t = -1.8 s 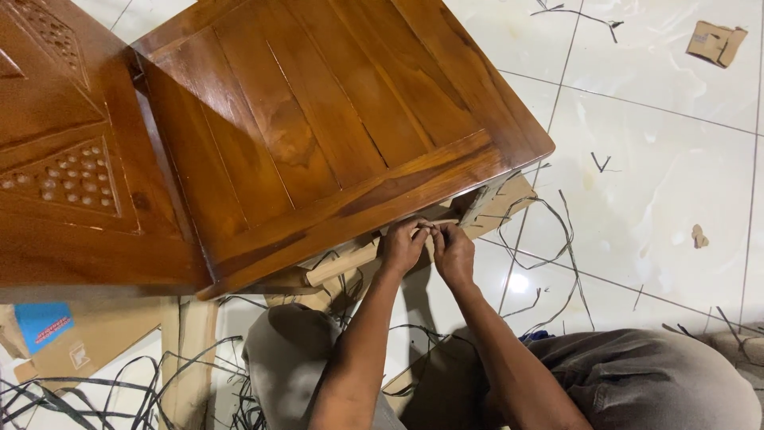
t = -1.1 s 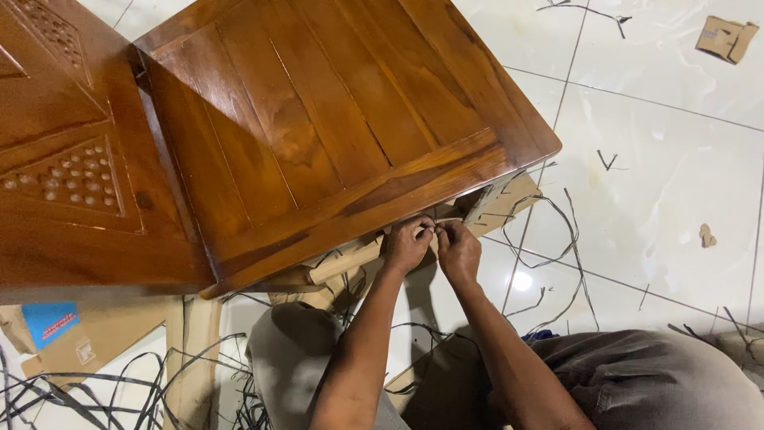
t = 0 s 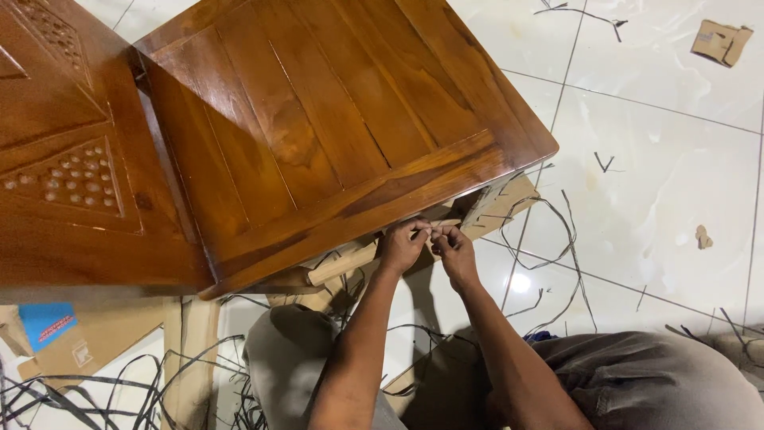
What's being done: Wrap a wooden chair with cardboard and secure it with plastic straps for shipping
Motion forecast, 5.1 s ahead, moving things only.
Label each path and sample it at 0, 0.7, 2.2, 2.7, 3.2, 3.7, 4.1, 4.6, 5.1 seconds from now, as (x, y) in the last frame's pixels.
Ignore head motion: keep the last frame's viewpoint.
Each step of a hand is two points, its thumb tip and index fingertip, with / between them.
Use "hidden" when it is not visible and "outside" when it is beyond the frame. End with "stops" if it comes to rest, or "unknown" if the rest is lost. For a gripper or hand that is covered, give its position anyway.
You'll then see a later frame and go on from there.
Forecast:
left hand: (425, 232)/(430, 227) (421, 224)/(419, 228) (420, 235)/(416, 220) (402, 286)/(400, 280) (359, 328)/(358, 316) (313, 341)/(305, 339) (305, 334)/(301, 328) (278, 321)/(272, 311) (330, 320)/(328, 307)
right hand: (434, 235)/(433, 233) (438, 244)/(437, 248) (439, 290)/(440, 290) (412, 290)/(414, 288) (372, 309)/(371, 304) (355, 324)/(360, 320) (360, 320)/(363, 313) (358, 339)/(355, 325) (363, 304)/(367, 304)

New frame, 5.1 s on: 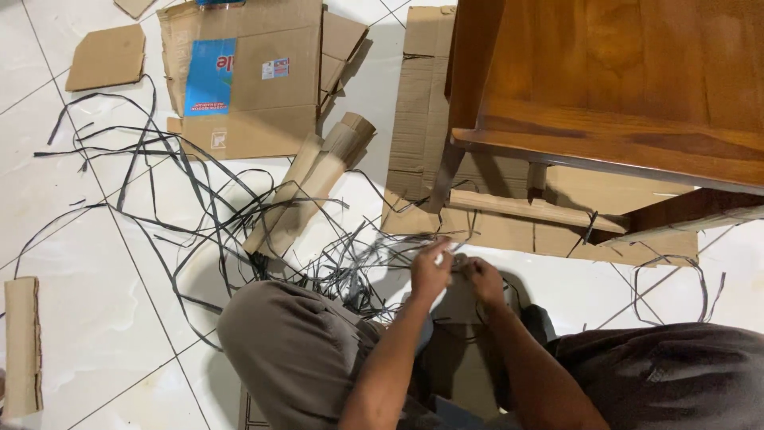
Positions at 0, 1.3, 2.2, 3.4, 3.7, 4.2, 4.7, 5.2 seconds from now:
black plastic strap: (456, 258) (472, 270) (460, 264) (461, 266) (474, 266) (640, 292) (563, 273) (564, 279)
looped black plastic strap: hidden (497, 303) (497, 303) (497, 303) (497, 303) (497, 303) (495, 296) (404, 287)
left hand: (447, 254)/(450, 243) (434, 243)/(435, 243) (394, 278)/(390, 277) (412, 255)/(419, 233) (387, 257)/(390, 256) (360, 257)/(359, 260) (457, 291)/(481, 284) (376, 275)/(375, 274)
right hand: (466, 261)/(463, 264) (510, 283)/(511, 284) (512, 269)/(514, 275) (503, 272)/(505, 280) (525, 261)/(522, 269) (631, 274)/(622, 270) (541, 260)/(540, 264) (533, 268)/(530, 270)

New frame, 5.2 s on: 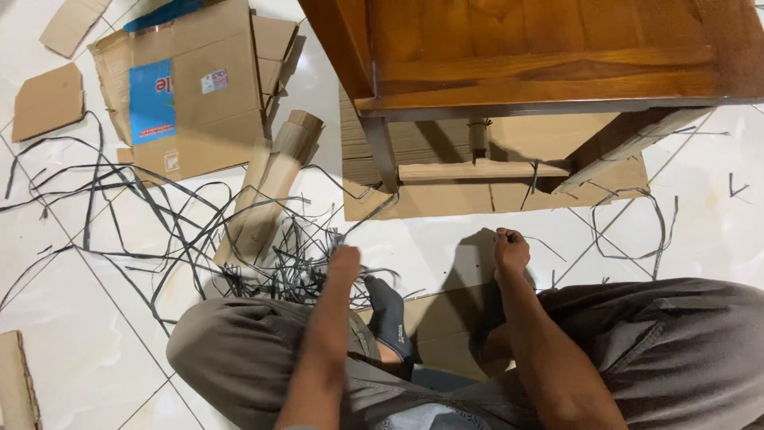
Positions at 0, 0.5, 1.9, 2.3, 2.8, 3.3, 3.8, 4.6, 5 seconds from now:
black plastic strap: (531, 239) (525, 238) (469, 227) (468, 225) (479, 216) (486, 210) (482, 205) (491, 197) (488, 197)
left hand: (354, 266)/(353, 265) (360, 277)/(353, 263) (475, 206)/(470, 216) (443, 178)/(447, 187) (473, 190)/(474, 206) (473, 173)/(478, 184) (476, 173)/(471, 182) (478, 192)/(479, 181) (477, 191)/(478, 173)
right hand: (500, 233)/(498, 236) (500, 226)/(498, 224) (477, 227)/(468, 235) (516, 254)/(508, 261) (506, 213)/(506, 206) (501, 234)/(495, 245) (488, 221)/(480, 225) (499, 186)/(503, 203) (499, 189)/(496, 198)

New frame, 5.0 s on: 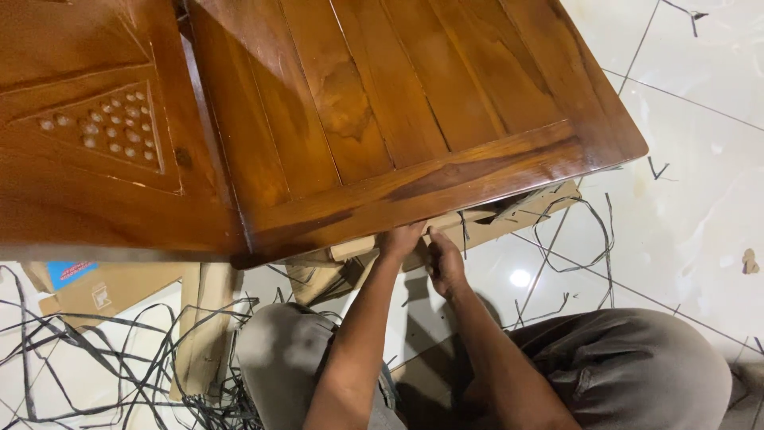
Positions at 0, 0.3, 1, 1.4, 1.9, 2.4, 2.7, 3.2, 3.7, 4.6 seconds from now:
left hand: (420, 224)/(415, 205) (421, 218)/(416, 215) (424, 219)/(412, 215) (420, 226)/(417, 217) (419, 220)/(412, 213) (421, 222)/(414, 219) (422, 220)/(413, 220) (418, 211)/(402, 238) (419, 227)/(421, 220) (424, 233)/(430, 228)
right hand: (433, 229)/(433, 239) (426, 244)/(417, 244) (437, 201)/(434, 207) (434, 194)/(432, 201) (438, 229)/(432, 246) (424, 241)/(425, 233) (427, 237)/(432, 244) (429, 236)/(426, 242) (426, 244)/(429, 249) (437, 237)/(438, 233)

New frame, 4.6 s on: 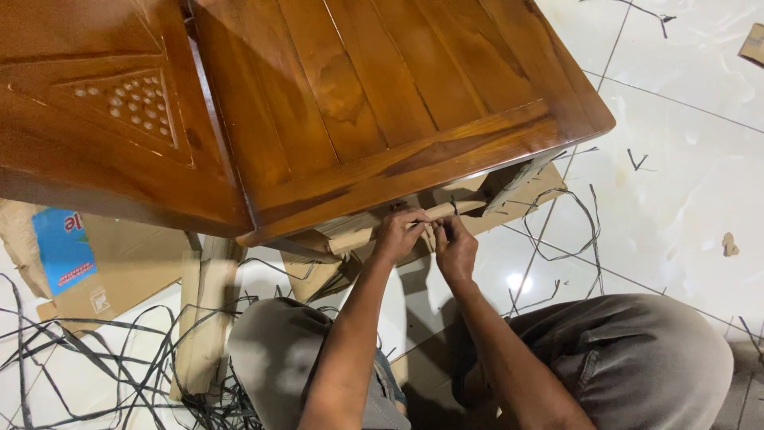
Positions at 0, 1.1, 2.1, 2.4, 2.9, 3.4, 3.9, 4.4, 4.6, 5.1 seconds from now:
left hand: (425, 225)/(431, 220) (425, 214)/(427, 210) (419, 207)/(418, 216) (416, 201)/(419, 210) (418, 202)/(421, 212) (422, 209)/(420, 220) (432, 209)/(422, 209) (422, 220)/(427, 215) stops
right hand: (438, 228)/(438, 224) (431, 227)/(429, 227) (435, 234)/(434, 236) (434, 236)/(433, 240) (429, 238)/(425, 240) (431, 223)/(428, 215) (427, 222)/(428, 222) stops

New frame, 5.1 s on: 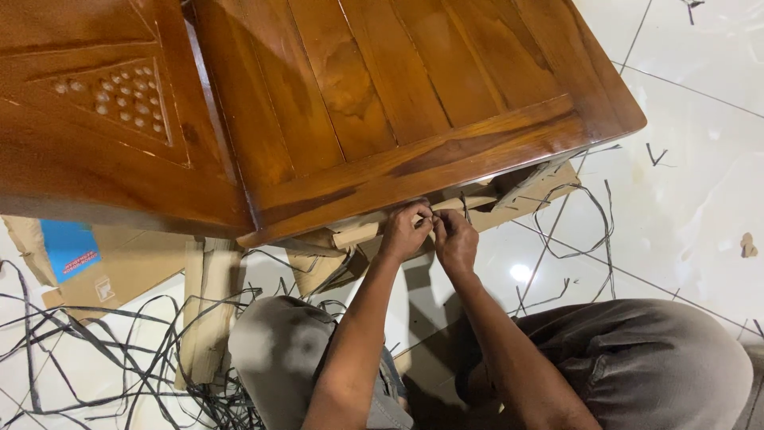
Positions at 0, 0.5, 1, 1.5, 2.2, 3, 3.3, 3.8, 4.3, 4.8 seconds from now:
left hand: (429, 221)/(431, 216) (426, 220)/(430, 215) (427, 216)/(429, 212) (426, 219)/(433, 215) (424, 215)/(430, 210) (429, 217)/(433, 210) (428, 215)/(432, 211) (426, 208)/(428, 208) (423, 207)/(428, 204) (408, 234)/(414, 203)
right hand: (436, 219)/(436, 218) (435, 222)/(434, 221) (437, 222)/(433, 222) (436, 222)/(434, 219) (436, 227)/(435, 226) (438, 231)/(436, 232) (440, 230)/(437, 232) (439, 231)/(438, 236) (432, 256)/(434, 260) (427, 283)/(427, 277)

